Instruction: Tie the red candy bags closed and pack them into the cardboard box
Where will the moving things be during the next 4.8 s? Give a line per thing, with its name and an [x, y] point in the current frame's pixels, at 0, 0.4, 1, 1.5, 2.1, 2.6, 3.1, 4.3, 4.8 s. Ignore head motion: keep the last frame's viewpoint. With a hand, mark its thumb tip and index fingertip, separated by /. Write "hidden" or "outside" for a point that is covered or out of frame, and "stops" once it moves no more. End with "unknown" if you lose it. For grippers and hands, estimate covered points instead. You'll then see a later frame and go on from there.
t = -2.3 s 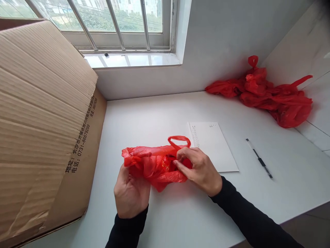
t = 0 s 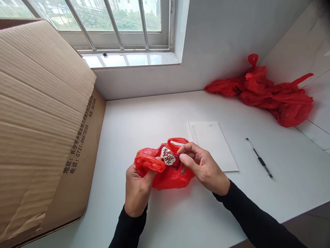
red plastic candy bag: [162, 167] [159, 167] [159, 166] [161, 166] [154, 167] [153, 164] [156, 155] [185, 138] [208, 138]
red and white wrapped candy: [168, 156] [174, 148] [172, 161] [171, 171] [166, 167] [166, 168] hidden hidden hidden
left hand: [159, 161]/[159, 153] [148, 158]/[153, 152] [144, 160]/[150, 157] [149, 162]/[153, 160] [135, 169]/[139, 177] [137, 165]/[138, 163] unknown
right hand: [181, 156]/[178, 156] [181, 157]/[177, 151] [183, 157]/[181, 163] [175, 162]/[170, 159] [175, 157]/[171, 159] [171, 162]/[171, 163] [177, 135]/[181, 114] unknown

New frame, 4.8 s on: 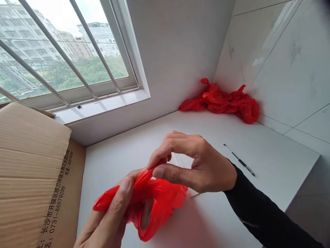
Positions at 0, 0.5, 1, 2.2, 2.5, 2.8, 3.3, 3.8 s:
red plastic candy bag: [157, 200] [155, 202] [160, 194] [162, 170] [165, 176] [164, 183] stops
right hand: [154, 178]/[152, 176] [147, 164]/[134, 168] [149, 170]/[148, 170] [163, 134]/[170, 139] [155, 145]/[156, 147] [152, 157]/[150, 150] stops

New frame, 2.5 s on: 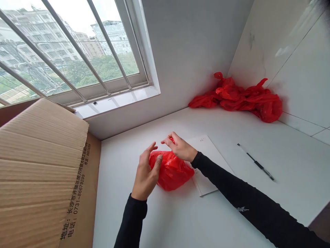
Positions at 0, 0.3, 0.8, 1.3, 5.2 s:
red plastic candy bag: [173, 171] [172, 177] [173, 177] [173, 177] outside
left hand: [161, 156]/[157, 145] [164, 161]/[165, 150] stops
right hand: [164, 140]/[165, 142] [161, 152]/[159, 145] stops

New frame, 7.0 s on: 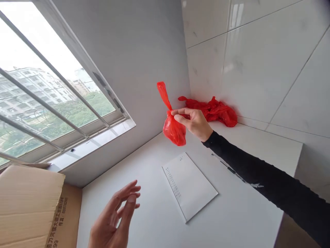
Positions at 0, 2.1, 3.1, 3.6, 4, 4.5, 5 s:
red plastic candy bag: [174, 127] [138, 231] [145, 212] [138, 221] [138, 222] [138, 221] [134, 228]
left hand: [137, 199]/[134, 187] [121, 235]/[122, 221] [110, 221]/[111, 221] [112, 222]/[113, 226] [99, 219]/[106, 217] [110, 220]/[107, 205] [104, 237]/[105, 233]
right hand: [176, 117]/[172, 115] [155, 208]/[156, 206] [168, 183]/[168, 185] [137, 235]/[124, 234] [136, 232]/[136, 235] [132, 219]/[143, 216] [152, 233]/[139, 237]

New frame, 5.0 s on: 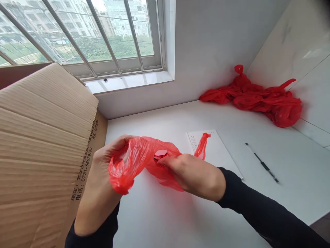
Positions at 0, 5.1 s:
red plastic candy bag: [155, 162] [163, 167]
right hand: [175, 173]/[161, 170] [211, 143]/[204, 139]

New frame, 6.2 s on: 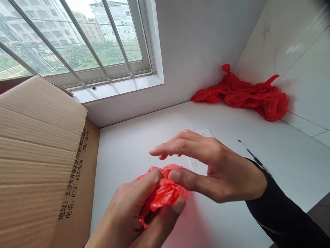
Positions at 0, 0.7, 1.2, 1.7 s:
red plastic candy bag: [165, 187] [157, 187] [150, 190] [161, 186]
left hand: [174, 193]/[171, 213] [139, 156]/[150, 159] [146, 181]/[151, 161] [138, 168]/[152, 144]
right hand: [170, 183]/[154, 163] [166, 168]/[164, 166] [159, 153]/[144, 152] [160, 156]/[160, 162]

